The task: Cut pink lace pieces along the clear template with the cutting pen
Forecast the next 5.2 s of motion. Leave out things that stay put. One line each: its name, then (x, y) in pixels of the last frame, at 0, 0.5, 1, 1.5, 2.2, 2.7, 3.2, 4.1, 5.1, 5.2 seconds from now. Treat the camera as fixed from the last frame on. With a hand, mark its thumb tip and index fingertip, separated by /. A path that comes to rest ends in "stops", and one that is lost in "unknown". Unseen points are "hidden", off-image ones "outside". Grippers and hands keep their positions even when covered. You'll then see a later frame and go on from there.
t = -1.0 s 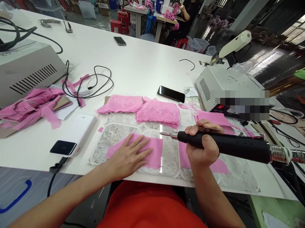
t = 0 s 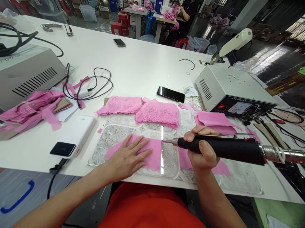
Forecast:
black cutting pen with metal tip: (226, 148) (218, 148) (188, 135) (165, 131) (160, 135) (133, 150) (128, 149) (149, 138) (162, 130) (165, 130)
left hand: (145, 161)/(152, 151) (146, 165)/(152, 151) (123, 165)/(128, 152) (110, 170)/(115, 159) (105, 175)/(110, 165) (102, 174)/(108, 164) (101, 175)/(108, 166) (105, 176)/(110, 162) stops
right hand: (200, 141)/(200, 135) (198, 142)/(199, 138) (167, 131)/(169, 124) (147, 128)/(150, 123) (144, 131)/(146, 126) (117, 149)/(119, 140) (112, 149)/(113, 141) (133, 136)/(135, 132) (145, 129)/(147, 127) (149, 128)/(150, 126)

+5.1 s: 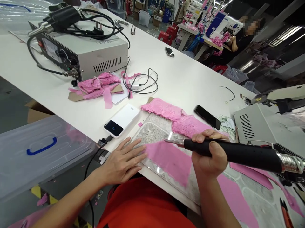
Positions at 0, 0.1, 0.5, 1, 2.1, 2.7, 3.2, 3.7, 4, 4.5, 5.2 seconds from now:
black cutting pen with metal tip: (236, 153) (236, 154) (230, 153) (230, 154) (254, 162) (251, 166) (251, 165) (276, 180) (272, 179) (293, 195) outside
left hand: (140, 165)/(148, 155) (140, 164)/(149, 155) (140, 165)/(149, 155) (140, 165)/(149, 156) (138, 163)/(150, 155) (140, 163)/(153, 156) (140, 162)/(153, 156) (139, 162)/(153, 155) (139, 161)/(154, 155) (157, 169)/(172, 165) (187, 197)/(193, 186)
right hand: (209, 143)/(210, 141) (211, 143)/(212, 141) (205, 142)/(208, 140) (205, 143)/(208, 140) (222, 148)/(224, 146) (221, 151)/(224, 149) (220, 150)/(223, 149) (241, 163)/(245, 161) (237, 161)/(239, 159) (256, 176)/(258, 171) (269, 186)/(272, 181)

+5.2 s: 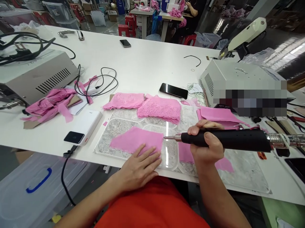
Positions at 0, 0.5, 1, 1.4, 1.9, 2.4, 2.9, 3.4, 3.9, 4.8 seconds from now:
black cutting pen with metal tip: (230, 139) (229, 140) (224, 140) (225, 141) (223, 143) (257, 141) (273, 135) (266, 133) outside (259, 136)
left hand: (157, 172)/(161, 161) (157, 174)/(163, 163) (158, 175)/(164, 164) (156, 176)/(163, 165) (155, 177)/(162, 167) (157, 177)/(165, 168) (191, 163)/(192, 152) (191, 160)/(192, 148) (188, 153)/(193, 148) (189, 155)/(192, 147)
right hand: (204, 134)/(206, 128) (204, 136)/(204, 129) (199, 138)/(199, 132) (200, 139)/(200, 133) (199, 144)/(197, 138) (229, 139)/(225, 132) (241, 128)/(240, 123) (235, 126)/(236, 121) outside (230, 129)/(232, 123)

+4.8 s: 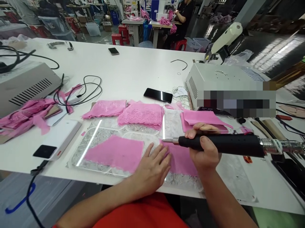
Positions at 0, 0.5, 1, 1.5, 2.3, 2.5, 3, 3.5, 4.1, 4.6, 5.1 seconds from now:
black cutting pen with metal tip: (226, 144) (221, 143) (274, 150) (297, 160) (299, 156) outside outside outside outside outside outside
left hand: (169, 165)/(173, 156) (168, 165)/(172, 156) (169, 164)/(174, 157) (199, 181)/(200, 167) (202, 183)/(203, 168) (204, 186)/(207, 171) (215, 206)/(220, 189) (216, 205)/(219, 188) (196, 164)/(197, 153) stops
right hand: (201, 137)/(203, 131) (196, 136)/(198, 131) (236, 141)/(236, 134) (257, 148)/(257, 142) (252, 143)/(253, 141) (280, 154)/(279, 150) outside outside (285, 172)/(287, 166) (280, 169)/(282, 163) (267, 161)/(269, 156)

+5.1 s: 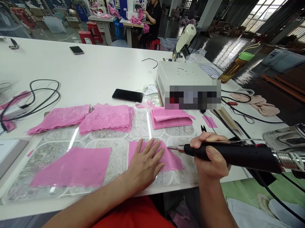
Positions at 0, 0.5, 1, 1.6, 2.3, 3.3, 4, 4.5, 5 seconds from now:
black cutting pen with metal tip: (237, 154) (227, 149) (209, 145) (197, 144) (187, 147) (179, 152) (210, 155) (206, 167) (203, 179)
pink lace piece: (155, 156) (155, 156) (155, 156) (155, 156) (155, 156) (155, 156) (155, 156) (155, 156) (114, 158)
left hand: (164, 163)/(165, 149) (144, 162)/(147, 149) (137, 162)/(140, 150) (136, 165)/(137, 151) (125, 181)/(130, 169) (126, 196)/(132, 177) (149, 192)/(149, 187) (186, 172)/(184, 178) (95, 143)/(98, 145)
right hand: (207, 148)/(208, 143) (199, 143)/(202, 137) (182, 139)/(185, 136) (170, 139)/(173, 134) (160, 144)/(161, 138) (153, 154)/(154, 147) (207, 152)/(200, 144) unknown

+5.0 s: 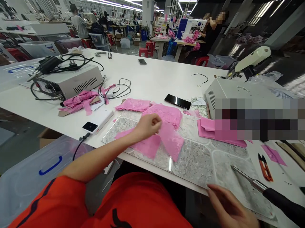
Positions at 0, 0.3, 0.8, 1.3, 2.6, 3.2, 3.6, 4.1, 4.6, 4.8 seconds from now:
pink lace piece: (143, 145) (143, 145) (143, 145) (138, 143) (135, 105) hidden hidden hidden hidden hidden
pink lace piece: (171, 139) (156, 139) (136, 139) (131, 139) (129, 99) (125, 100) stops
pink lace piece: hidden hidden hidden (155, 113) (155, 113) (160, 111) (161, 109) (142, 138) (141, 142) (141, 142)
left hand: (161, 124)/(162, 126) (145, 127)/(144, 128) (121, 133)/(122, 134) (116, 140)/(120, 138) (124, 109)/(124, 110) (147, 111)/(148, 114) (149, 105)/(150, 109) (122, 136)/(121, 140) (146, 118)/(146, 119) (145, 117)/(145, 119)
right hand: (207, 190)/(208, 187) (167, 156)/(166, 153) (152, 157)/(149, 158) (150, 159)/(147, 158) (155, 108)/(154, 109) (169, 115)/(170, 119) (173, 112)/(171, 114) (149, 149)/(145, 151) (158, 118)/(158, 118) (158, 118)/(158, 118)

